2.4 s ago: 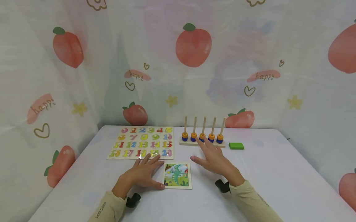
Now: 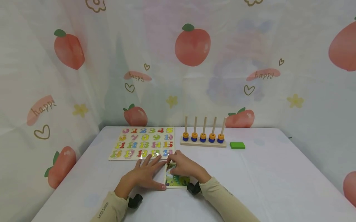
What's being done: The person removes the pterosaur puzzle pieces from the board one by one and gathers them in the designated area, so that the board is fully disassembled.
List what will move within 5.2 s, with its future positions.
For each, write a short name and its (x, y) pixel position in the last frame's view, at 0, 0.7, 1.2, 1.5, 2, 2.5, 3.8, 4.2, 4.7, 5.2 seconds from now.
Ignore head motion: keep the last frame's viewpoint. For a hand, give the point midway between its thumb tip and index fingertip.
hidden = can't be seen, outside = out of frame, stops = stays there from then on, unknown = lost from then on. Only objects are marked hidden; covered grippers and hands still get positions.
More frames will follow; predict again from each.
puzzle piece with brown and green tree: (170, 166) (169, 165) (188, 156) (194, 155) (210, 148) (229, 146) (247, 155) stops
right hand: (175, 169) (177, 163) (196, 154) (201, 153) (217, 145) (237, 142) (256, 153) (256, 153) (255, 149) (246, 143)

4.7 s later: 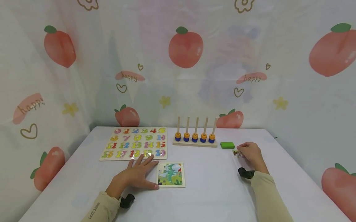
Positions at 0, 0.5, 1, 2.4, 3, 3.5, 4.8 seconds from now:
right hand: (244, 148) (236, 142) (222, 140) (180, 158) (174, 167) (173, 170) (174, 164)

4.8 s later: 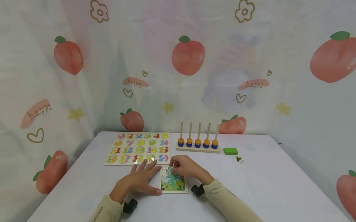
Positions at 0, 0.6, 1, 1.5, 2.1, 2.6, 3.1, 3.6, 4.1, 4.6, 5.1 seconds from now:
pale blue puzzle piece with teal dinosaur part: (172, 169) (177, 165) (186, 161) (197, 157) (211, 155) (226, 154) (241, 155) (249, 158) stops
right hand: (177, 169) (183, 162) (194, 158) (205, 154) (218, 153) (235, 152) (250, 153) (259, 155) (258, 157) (257, 156) (242, 149)

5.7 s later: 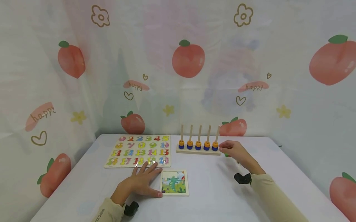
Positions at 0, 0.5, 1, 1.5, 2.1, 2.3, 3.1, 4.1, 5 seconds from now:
pale blue puzzle piece with red spot: (181, 175) (181, 175) (181, 175) (181, 175) (181, 175) (181, 175) (182, 174) (207, 165) (231, 159)
right hand: (225, 148) (209, 154) (195, 162) (185, 174) (185, 178) (185, 178) (188, 170) (212, 160) (236, 154)

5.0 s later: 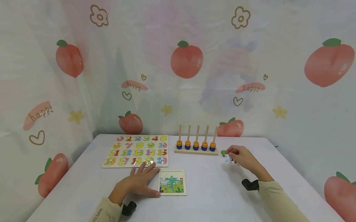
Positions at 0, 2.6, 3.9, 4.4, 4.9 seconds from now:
pale blue puzzle piece with red spot: (229, 158) (255, 163) stops

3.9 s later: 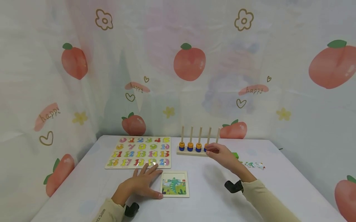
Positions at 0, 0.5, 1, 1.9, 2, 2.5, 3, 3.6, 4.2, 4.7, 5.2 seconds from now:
pale lilac and green puzzle piece: (166, 184) (166, 184) (166, 184) (166, 182) (166, 182) (167, 181) (174, 177) (187, 172) (202, 170) (218, 170) (230, 169)
right hand: (211, 151) (191, 160) (178, 175) (175, 183) (175, 183) (175, 178) (183, 172) (196, 169) (211, 167) (226, 167) (238, 166)

